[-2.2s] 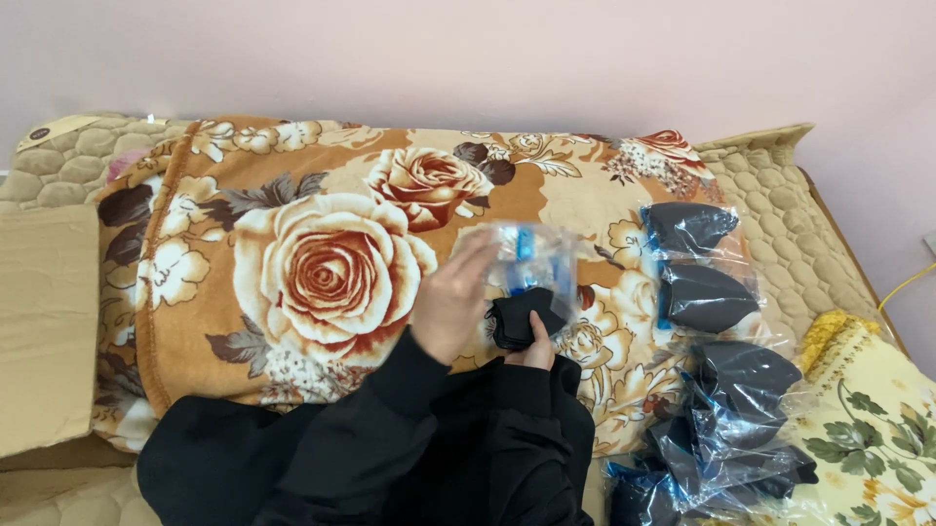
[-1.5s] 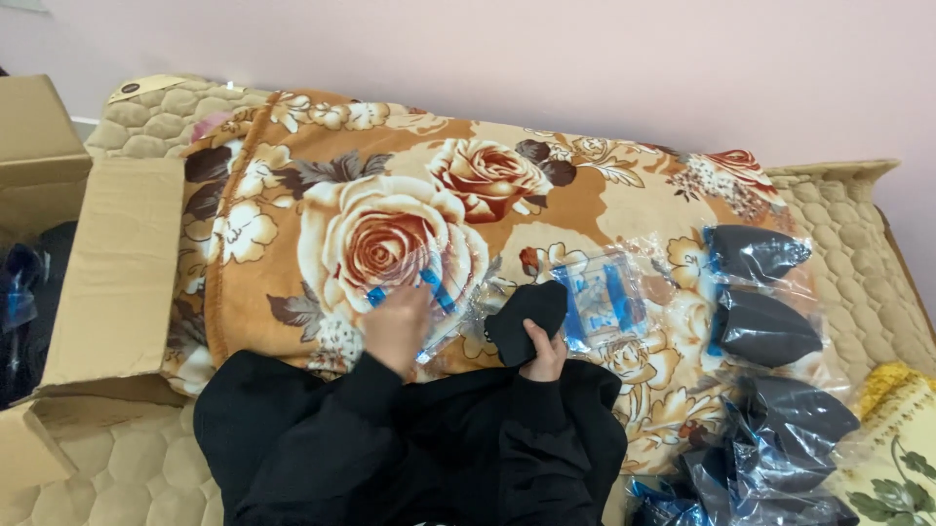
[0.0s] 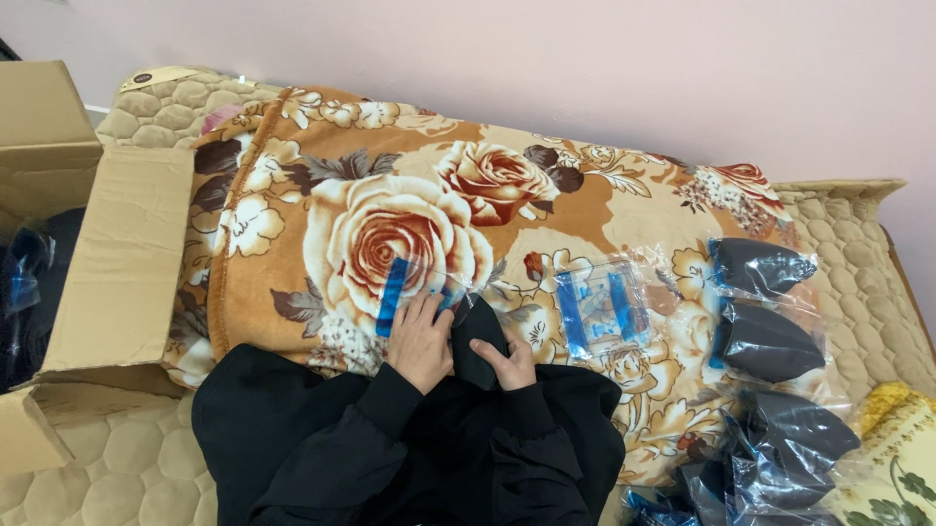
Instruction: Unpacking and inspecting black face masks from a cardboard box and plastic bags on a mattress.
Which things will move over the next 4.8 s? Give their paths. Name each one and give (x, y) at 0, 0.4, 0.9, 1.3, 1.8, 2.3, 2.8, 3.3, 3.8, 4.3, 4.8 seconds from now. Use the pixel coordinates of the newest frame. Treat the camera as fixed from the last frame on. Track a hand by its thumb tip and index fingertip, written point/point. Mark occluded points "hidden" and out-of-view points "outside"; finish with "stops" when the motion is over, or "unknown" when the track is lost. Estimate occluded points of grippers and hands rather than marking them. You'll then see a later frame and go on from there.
clear plastic bag with blue strip: (424, 297) (446, 298) (470, 293) (467, 276) (469, 278) (471, 307) (464, 308) (537, 352) outside (836, 413) (825, 388)
stack of black face masks: (478, 339) (485, 335) (489, 329) (480, 324) (481, 319) (474, 310) (452, 304) (533, 350) (820, 525) (828, 410) (817, 387)
left hand: (446, 328)/(447, 321) (451, 342)/(461, 332) (478, 337)/(480, 337) (435, 319)/(387, 289) (462, 312)/(450, 298) (476, 349)/(467, 335) (457, 346)/(467, 341) (503, 431)/(509, 421) (490, 402)/(494, 396) stops
right hand: (473, 343)/(480, 333) (476, 340)/(486, 320) (476, 340)/(496, 317) (480, 323)/(490, 311) (482, 318)/(493, 313) (493, 319)/(488, 310) (481, 372)/(528, 342) (553, 363)/(560, 352) outside (853, 418)/(886, 416) (856, 392)/(922, 403)

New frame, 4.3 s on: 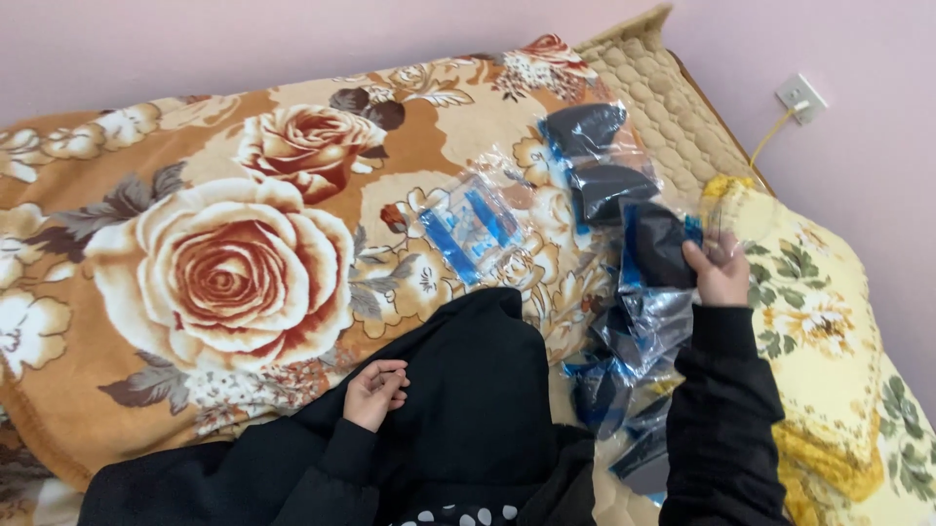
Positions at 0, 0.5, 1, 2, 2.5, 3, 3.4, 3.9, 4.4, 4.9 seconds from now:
clear plastic bag with blue strip: (668, 245) (658, 225) (654, 224) (633, 249) stops
stack of black face masks: (663, 245) (653, 226) (650, 224) (634, 250) stops
stack of black face masks with ear loops: hidden hidden hidden hidden hidden hidden hidden outside outside (295, 340)
left hand: (401, 374)/(403, 367) (393, 375)/(398, 370) (394, 372)/(399, 367) outside outside outside outside outside outside (315, 354)/(309, 314)
right hand: (682, 242)/(702, 229) (680, 217)/(722, 204) (618, 259)/(682, 214) (432, 341)/(428, 330) (385, 357)/(381, 350) (389, 347)/(384, 342) (383, 359)/(383, 353) (378, 358)/(378, 349) (360, 355)/(358, 343) (352, 345)/(327, 308)

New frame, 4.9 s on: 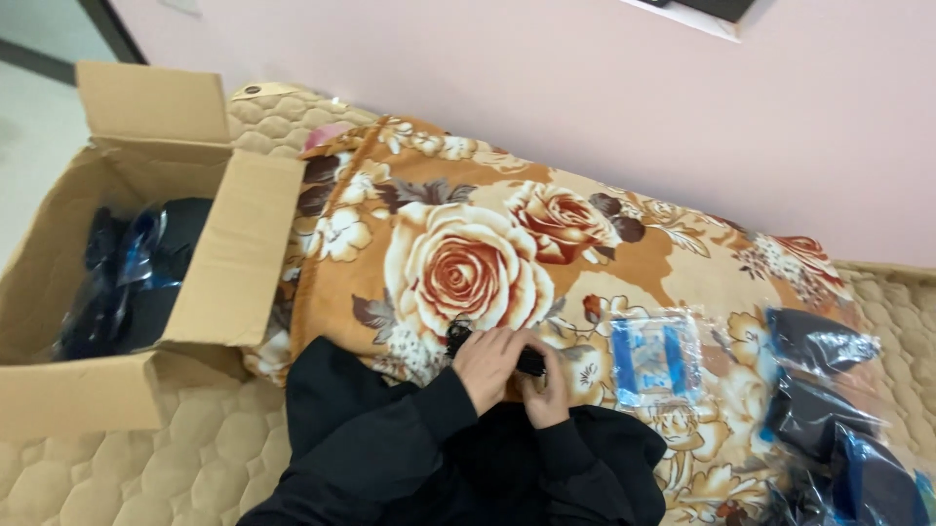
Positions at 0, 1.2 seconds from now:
left hand: (512, 369)/(531, 337) (496, 362)/(489, 344)
right hand: (524, 381)/(527, 341) (503, 360)/(512, 344)

